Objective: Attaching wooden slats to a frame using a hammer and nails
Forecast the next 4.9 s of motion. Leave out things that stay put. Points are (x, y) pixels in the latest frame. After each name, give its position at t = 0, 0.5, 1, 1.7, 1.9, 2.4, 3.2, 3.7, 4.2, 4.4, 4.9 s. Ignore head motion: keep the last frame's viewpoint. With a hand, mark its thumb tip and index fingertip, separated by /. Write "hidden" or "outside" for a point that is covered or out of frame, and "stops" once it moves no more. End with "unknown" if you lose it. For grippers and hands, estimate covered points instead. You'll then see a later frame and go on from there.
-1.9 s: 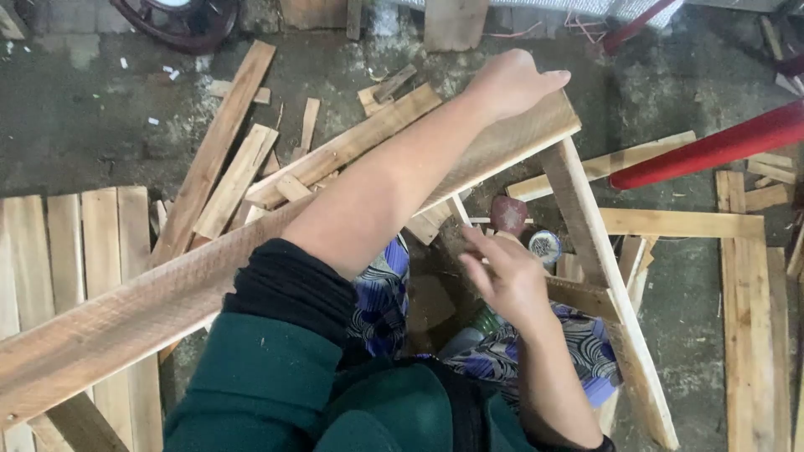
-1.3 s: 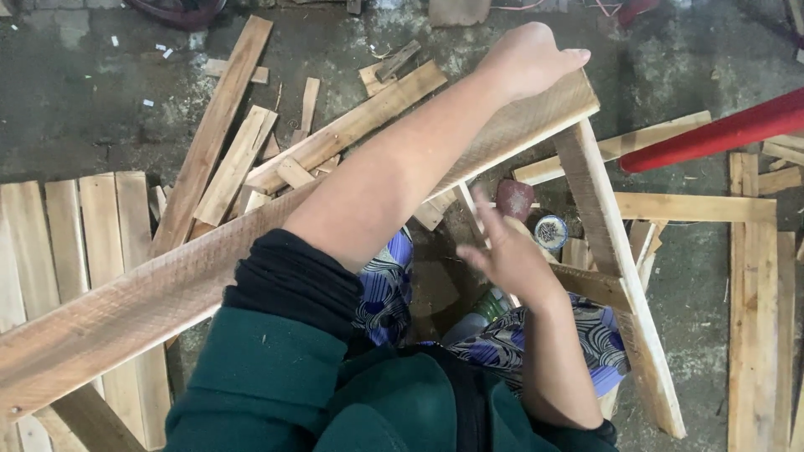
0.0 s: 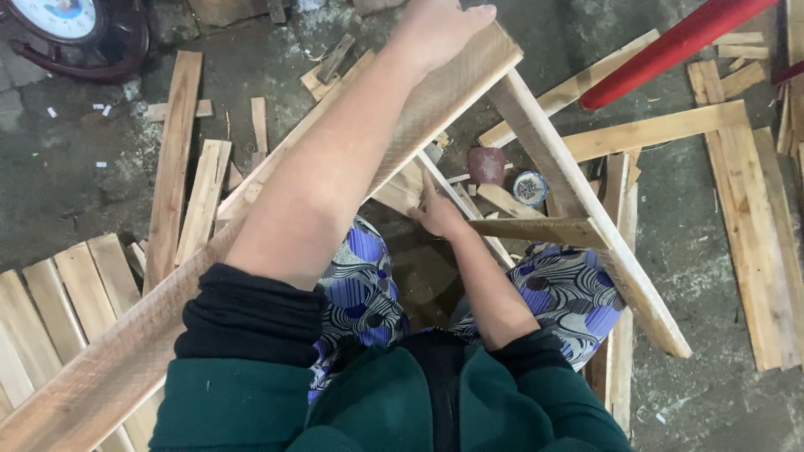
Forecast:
long wide wooden plank: (214, 261) (216, 246) (397, 154) (401, 142) (400, 140) (392, 140) (396, 136) (392, 142) (375, 137) (373, 146) (379, 138)
wooden slat frame: (572, 231) (572, 231) (547, 228) (548, 235) (551, 241) (538, 243) (607, 231) (602, 233) (584, 231) (587, 232) (584, 239)
left hand: (491, 7)/(465, 27) (485, 20)/(476, 23) (489, 21)/(459, 37) (484, 15)/(454, 35) (483, 16)/(455, 41) (474, 9)/(454, 40) (465, 4)/(461, 21) (467, 12)/(441, 36) (462, 5)/(426, 5) (461, 10)/(429, 19) (474, 6)/(440, 6)
right hand: (409, 212)/(426, 167) (575, 218)/(664, 208) (530, 226)/(576, 156) (544, 200)/(577, 140) (528, 187)/(557, 130) (508, 163)/(532, 105) (508, 28)/(460, 14) (508, 65)/(467, 58) (610, 389)/(558, 336) (669, 424)/(607, 383) (568, 241)/(602, 197)

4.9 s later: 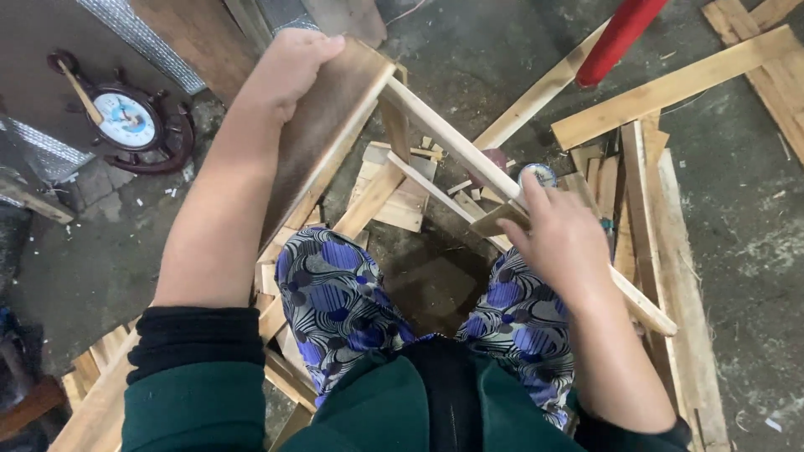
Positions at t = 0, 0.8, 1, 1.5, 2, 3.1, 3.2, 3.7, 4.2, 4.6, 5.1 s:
long wide wooden plank: (291, 169) (304, 171) (304, 165) (317, 166) (217, 299) (334, 161) (333, 167) (317, 161) (309, 157) (291, 164) (306, 166)
wooden slat frame: (505, 218) (498, 220) (493, 220) (489, 223) (488, 226) (469, 219) (476, 228) (463, 227) (463, 230) (468, 225) (470, 225)
left hand: (342, 45)/(301, 56) (347, 48)/(309, 56) (347, 50)/(304, 59) (359, 55)/(323, 68) (373, 48)/(374, 50) (365, 57)/(359, 53) (372, 58)/(347, 87) (353, 46)/(315, 63) (343, 47)/(341, 70) (340, 39)/(336, 51) (346, 43)/(328, 65)
right hand: (503, 224)/(527, 174) (498, 212)/(513, 199) (499, 210)/(516, 199) (503, 211)/(514, 182) (438, 194)/(493, 113) (469, 213)/(477, 156) (496, 189)/(499, 153) (476, 179)/(486, 173) (479, 180)/(484, 169) (473, 170)/(496, 150) (476, 179)/(491, 157)

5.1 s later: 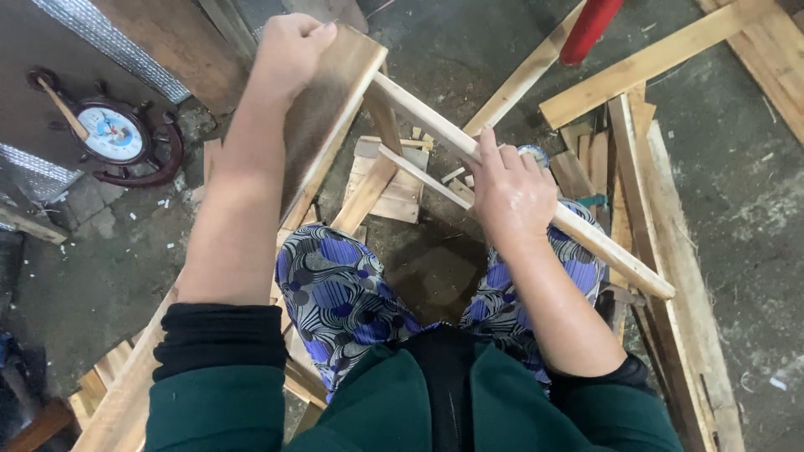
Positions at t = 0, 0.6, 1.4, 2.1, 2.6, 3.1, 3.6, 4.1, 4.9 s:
long wide wooden plank: (301, 157) (309, 144) (314, 140) (310, 145) (310, 144) (309, 144) (312, 139) (320, 134) (316, 201)
left hand: (332, 27)/(316, 51) (333, 26)/(318, 51) (337, 28)/(312, 54) (337, 28)/(297, 45) (333, 27)/(328, 52) (332, 25)/(324, 53) (333, 25)/(297, 48) (335, 26)/(336, 43) (343, 28)/(325, 56)

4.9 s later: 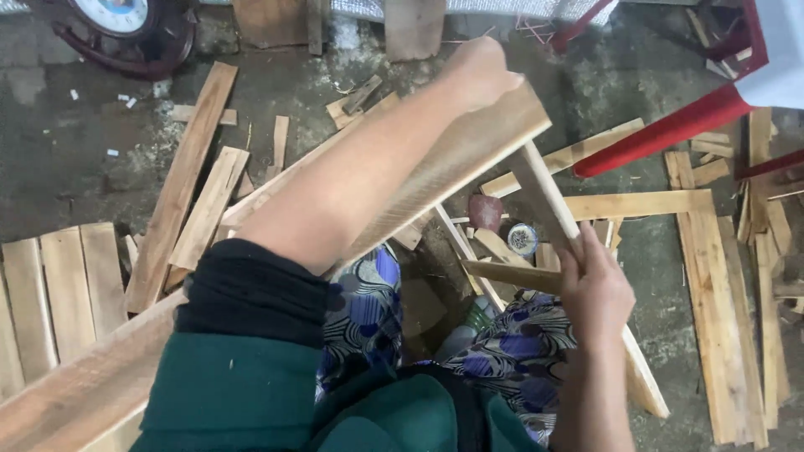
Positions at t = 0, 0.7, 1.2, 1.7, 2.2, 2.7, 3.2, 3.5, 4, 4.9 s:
long wide wooden plank: (396, 211) (398, 228) (408, 200) (411, 194) (414, 199) (410, 200) (404, 201) (408, 190) (418, 185) (414, 187)
wooden slat frame: (534, 279) (531, 266) (556, 274) (557, 277) (551, 279) (552, 278) (553, 272) (561, 270) (573, 273) (566, 273)
left hand: (521, 79)/(496, 94) (500, 85)/(511, 92) (534, 87)/(502, 98) (539, 83)/(509, 89) (534, 82)/(502, 85) (534, 86)/(499, 79) (515, 84)/(486, 90) (528, 76)/(495, 68) (530, 77)/(503, 71) (534, 78)/(514, 87)
right hand: (567, 253)/(585, 225) (536, 135)/(542, 113) (525, 159)/(538, 110) (522, 162)/(528, 132) (525, 161)/(530, 125) (527, 158)/(539, 149) (535, 159)/(547, 111) (531, 161)/(545, 114) (528, 157)/(534, 141) (530, 156)/(534, 124)

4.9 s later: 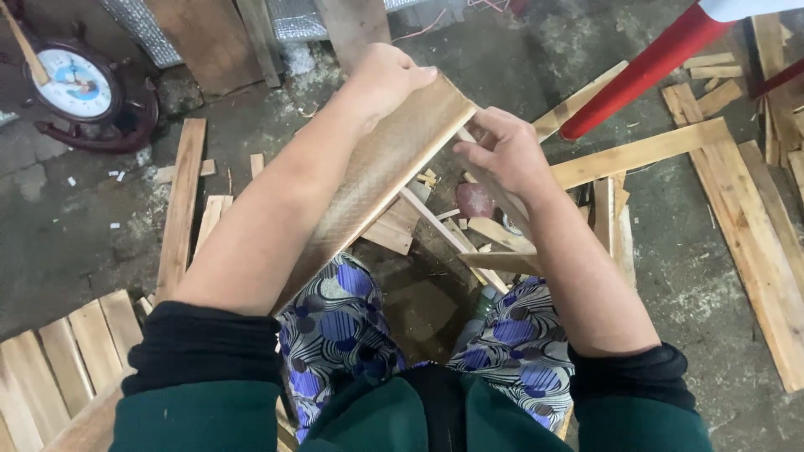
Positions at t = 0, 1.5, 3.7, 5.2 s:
long wide wooden plank: (349, 207) (353, 223) (325, 134) (229, 290)
wooden slat frame: (513, 262) (498, 269) (515, 264) (529, 263)
left hand: (435, 72)/(423, 84) (429, 69)/(410, 98) (402, 100)/(398, 94) (408, 102)/(413, 85)
right hand: (457, 149)/(451, 116) (428, 78)/(416, 60) (657, 243)/(664, 246) (566, 179)/(589, 96)

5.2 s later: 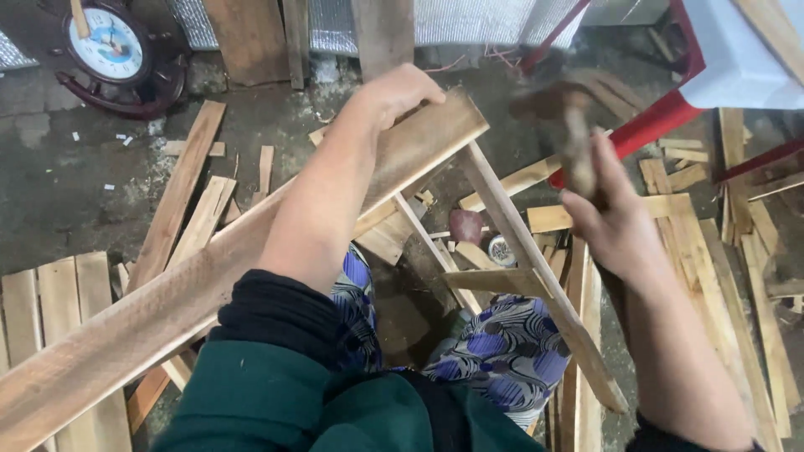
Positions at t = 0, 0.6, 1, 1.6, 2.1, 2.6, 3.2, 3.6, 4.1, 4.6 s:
long wide wooden plank: (232, 251) (241, 249) (394, 170) (374, 181) (386, 177) (393, 163) (382, 164) (399, 169) stops
hammer: (578, 157) (538, 105) (516, 118) (560, 118) (529, 179) (534, 181) (522, 188) (514, 183) (521, 181) (512, 185)
left hand: (436, 109)/(441, 98) (442, 106)/(445, 102) (449, 104)/(455, 95) (436, 108)/(441, 100) (453, 101)/(434, 102) (465, 86)/(453, 101) (459, 88)/(423, 86) (462, 96)/(434, 98) (463, 95)/(438, 105) (471, 94)/(453, 106)
right hand: (567, 196)/(596, 127) (516, 153)/(531, 92) (519, 149)/(536, 89) (548, 169)/(583, 112) (502, 229)/(559, 162) (512, 216)/(564, 167) (501, 230)/(545, 168) (505, 227)/(542, 173) (504, 228)/(542, 170) (497, 226)/(536, 173)

